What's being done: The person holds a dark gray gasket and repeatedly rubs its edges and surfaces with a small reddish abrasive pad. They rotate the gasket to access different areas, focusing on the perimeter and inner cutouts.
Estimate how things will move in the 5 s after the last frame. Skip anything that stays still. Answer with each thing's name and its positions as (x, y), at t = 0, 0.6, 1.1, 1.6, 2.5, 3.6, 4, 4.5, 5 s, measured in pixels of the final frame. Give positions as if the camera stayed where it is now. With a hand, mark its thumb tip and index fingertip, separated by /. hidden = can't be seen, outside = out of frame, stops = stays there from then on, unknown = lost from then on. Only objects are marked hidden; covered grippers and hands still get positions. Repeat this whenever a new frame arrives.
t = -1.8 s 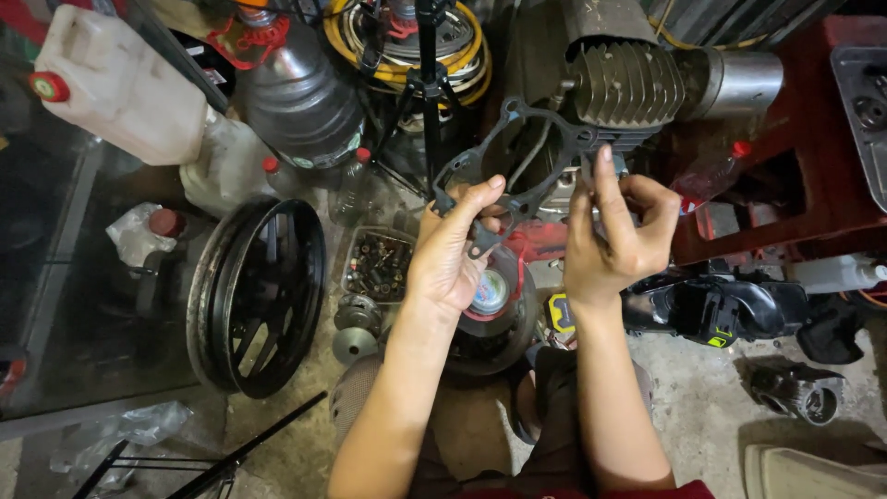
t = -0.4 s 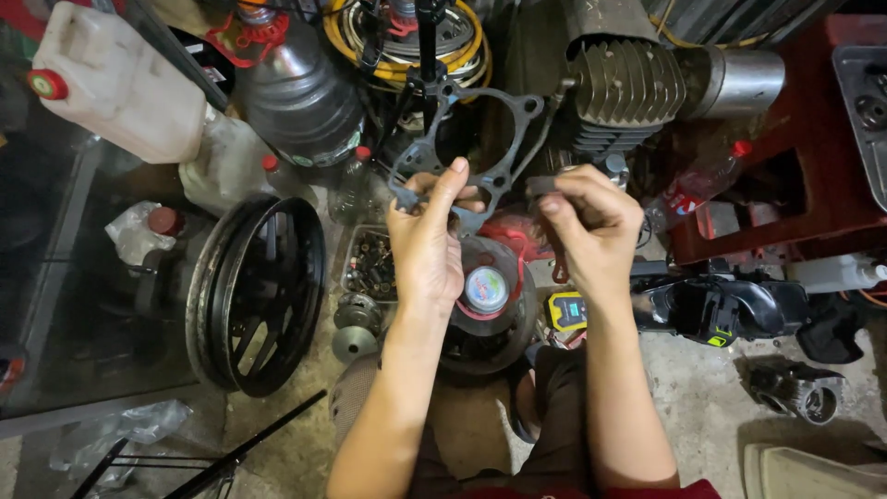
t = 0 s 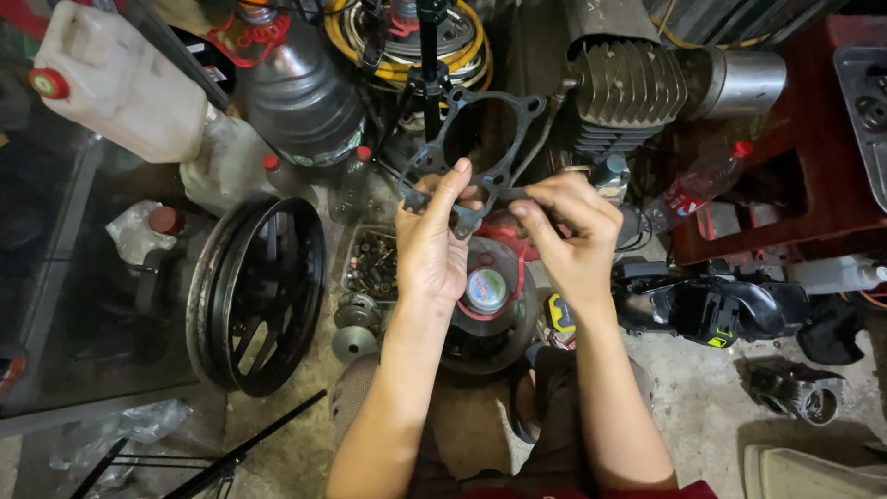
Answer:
small reddish abrasive pad: (520, 195) (515, 195) (515, 195) (510, 196) (506, 199) (480, 211) stops
right hand: (519, 199)/(524, 192) (513, 195)/(514, 193) (515, 195)/(517, 192) (504, 202)/(508, 195) (506, 201)/(507, 206) (479, 214)/(487, 214) stops

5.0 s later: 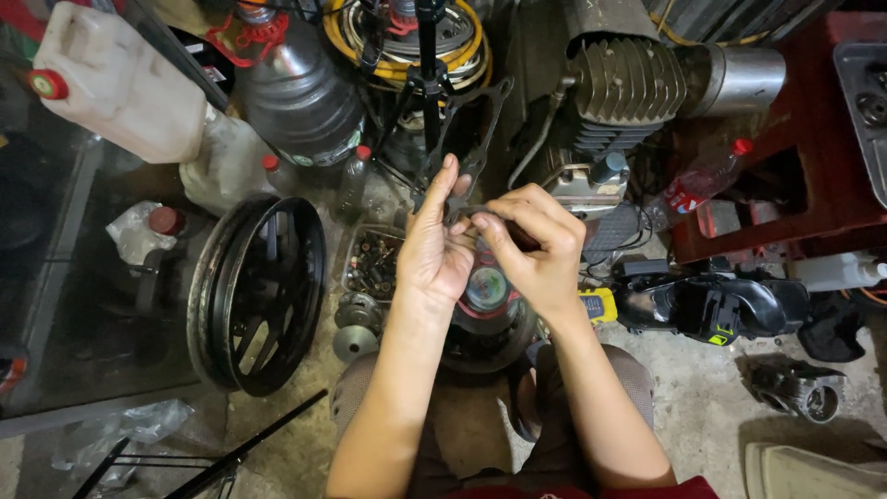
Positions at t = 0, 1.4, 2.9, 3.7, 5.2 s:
dark gray gasket: (463, 147) (453, 149) (439, 149) (435, 150) (450, 151)
small reddish abrasive pad: (474, 211) (490, 200) (493, 202) (479, 218) (496, 210)
left hand: (456, 160)/(453, 175) (450, 159)/(443, 179) (446, 157)/(434, 182) (437, 157)/(424, 183) (450, 158)/(437, 184)
right hand: (478, 212)/(486, 210) (492, 205)/(494, 204) (496, 204)/(500, 207) (481, 222)/(486, 229) (512, 205)/(488, 223)

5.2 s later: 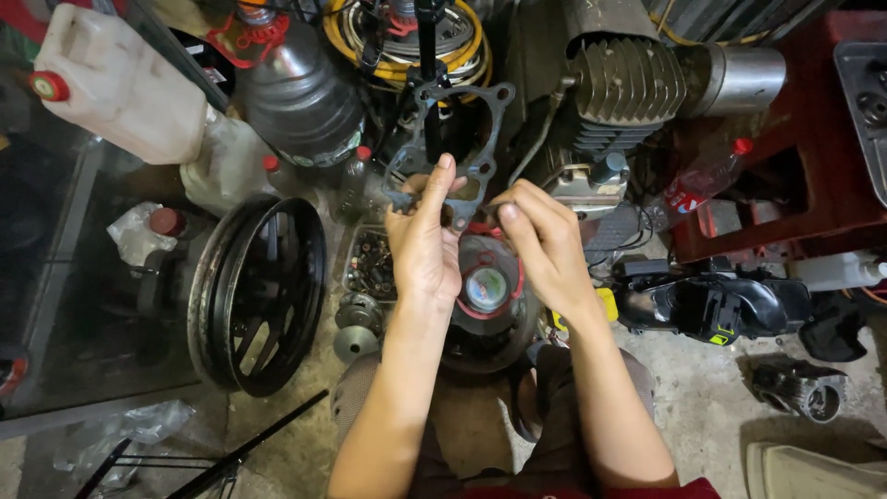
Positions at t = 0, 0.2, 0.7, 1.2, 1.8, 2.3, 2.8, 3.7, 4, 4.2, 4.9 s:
dark gray gasket: (449, 150) (452, 151) (454, 151) (450, 151) (441, 149) (431, 144) (434, 144) (505, 160) (484, 161) (490, 168) (496, 175)
small reddish abrasive pad: (495, 209) (488, 210) (487, 210) (480, 217) (479, 221) (523, 205) (527, 204) (540, 219) (536, 206) (534, 218) (513, 226)
left hand: (448, 157)/(436, 183) (453, 156)/(438, 183) (455, 157)/(439, 180) (454, 155)/(439, 182) (444, 158)/(431, 185) (451, 158)/(433, 178) (455, 156)/(430, 173) (505, 175)/(518, 183) (488, 168)/(508, 189) (486, 166)/(508, 210) (505, 169)/(501, 226)
right hand: (511, 204)/(487, 222) (503, 205)/(485, 222) (498, 204)/(487, 227) (489, 211)/(481, 232) (488, 216)/(481, 241) (492, 215)/(493, 208) (498, 208)/(495, 202) (551, 183)/(512, 200) (539, 201)/(524, 191) (537, 218)/(538, 209) (510, 231)/(519, 222)

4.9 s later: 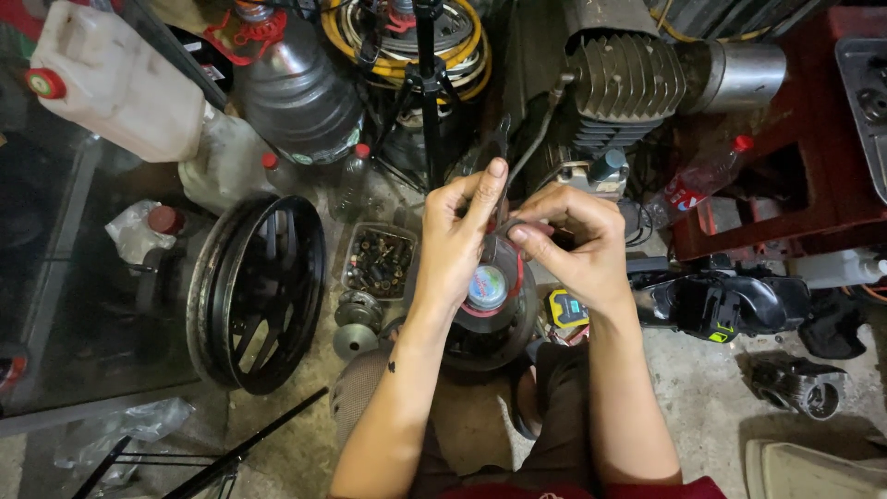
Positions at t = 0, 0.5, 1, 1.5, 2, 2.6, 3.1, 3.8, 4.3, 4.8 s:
dark gray gasket: (496, 173) (496, 176) (495, 180) (493, 183) (493, 183) (493, 183) (494, 183) (490, 183) (477, 183) (468, 183)
small reddish abrasive pad: (513, 225) (502, 216) (495, 219) (494, 217) (496, 208) (497, 205) (495, 208) (517, 211) stops
left hand: (505, 167)/(501, 224) (495, 162)/(499, 222) (492, 160)/(506, 218) (485, 163)/(502, 212) (484, 166)/(505, 205) (483, 161)/(503, 202) (488, 160)/(506, 208) (508, 170)/(499, 228) (505, 170)/(504, 216) (505, 169)/(503, 215)
right hand: (510, 229)/(519, 220) (499, 221)/(510, 208) (489, 223)/(498, 207) (490, 221)/(501, 206) (496, 212)/(505, 199) (497, 206)/(508, 193) (495, 211)/(504, 199) (516, 211)/(525, 198) stops

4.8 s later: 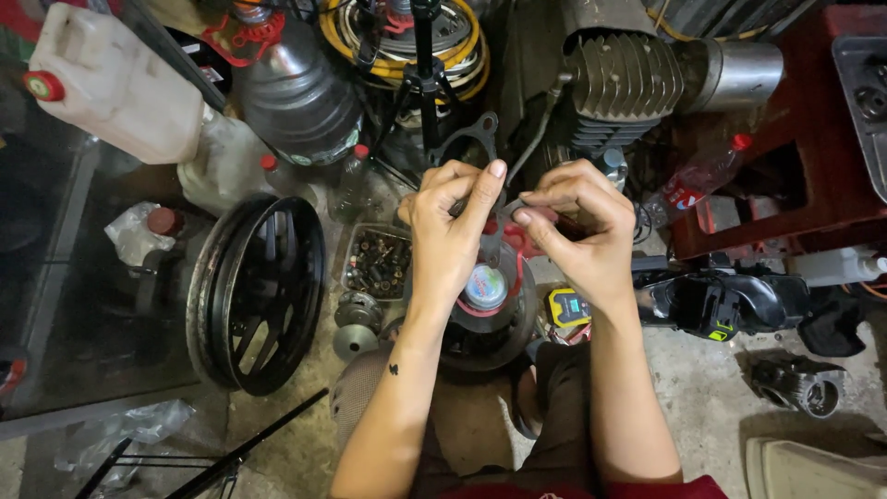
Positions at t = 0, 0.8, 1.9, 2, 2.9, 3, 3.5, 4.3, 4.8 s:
dark gray gasket: (466, 183) (447, 181) (434, 180) (434, 180) (436, 181) (434, 181) (430, 180) (446, 177) (444, 177)
small reddish abrasive pad: (517, 209) (515, 210) (511, 209) (511, 212) (512, 212) (512, 212) (507, 210) (513, 208) (497, 229)
left hand: (502, 169)/(500, 215) (497, 161)/(486, 212) (495, 159)/(483, 208) (490, 159)/(476, 202) (492, 160)/(477, 209) (487, 160)/(474, 206) (480, 153)/(470, 203) (474, 161)/(473, 213) (467, 162)/(473, 200)
right hand: (514, 211)/(526, 200) (513, 210)/(522, 201) (516, 212)/(521, 205) (513, 217)/(520, 210) (515, 216)/(521, 209) (514, 217)/(521, 210) (508, 213)/(514, 205) (512, 207)/(527, 194) (494, 223)/(489, 236)

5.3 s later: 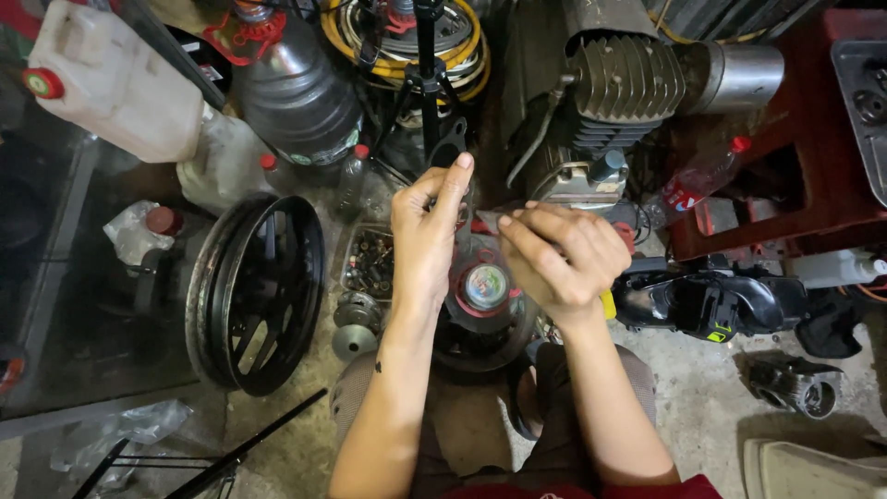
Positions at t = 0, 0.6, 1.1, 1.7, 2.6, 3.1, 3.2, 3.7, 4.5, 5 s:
dark gray gasket: (448, 177) (437, 174) (423, 172) (413, 170) (449, 178) (459, 181) (460, 180) (468, 181) (474, 185) (466, 183)
small reddish abrasive pad: (492, 220) (480, 227) (486, 220) (488, 210) (485, 231) (490, 221) (491, 209) (495, 215) (500, 204) (501, 208)
left hand: (469, 164)/(475, 206) (465, 156)/(472, 207) (458, 149)/(462, 198) (457, 143)/(448, 199) (471, 164)/(478, 205) (477, 165)/(480, 210) (479, 164)/(482, 210) stops
right hand: (508, 214)/(504, 225) (494, 224)/(488, 232) (497, 218)/(497, 222) (499, 209)/(504, 214) (485, 227)/(491, 234) (490, 219)/(495, 220) (501, 208)/(501, 212) (503, 213)/(507, 218) (507, 204)/(510, 197) (495, 225)/(505, 196)

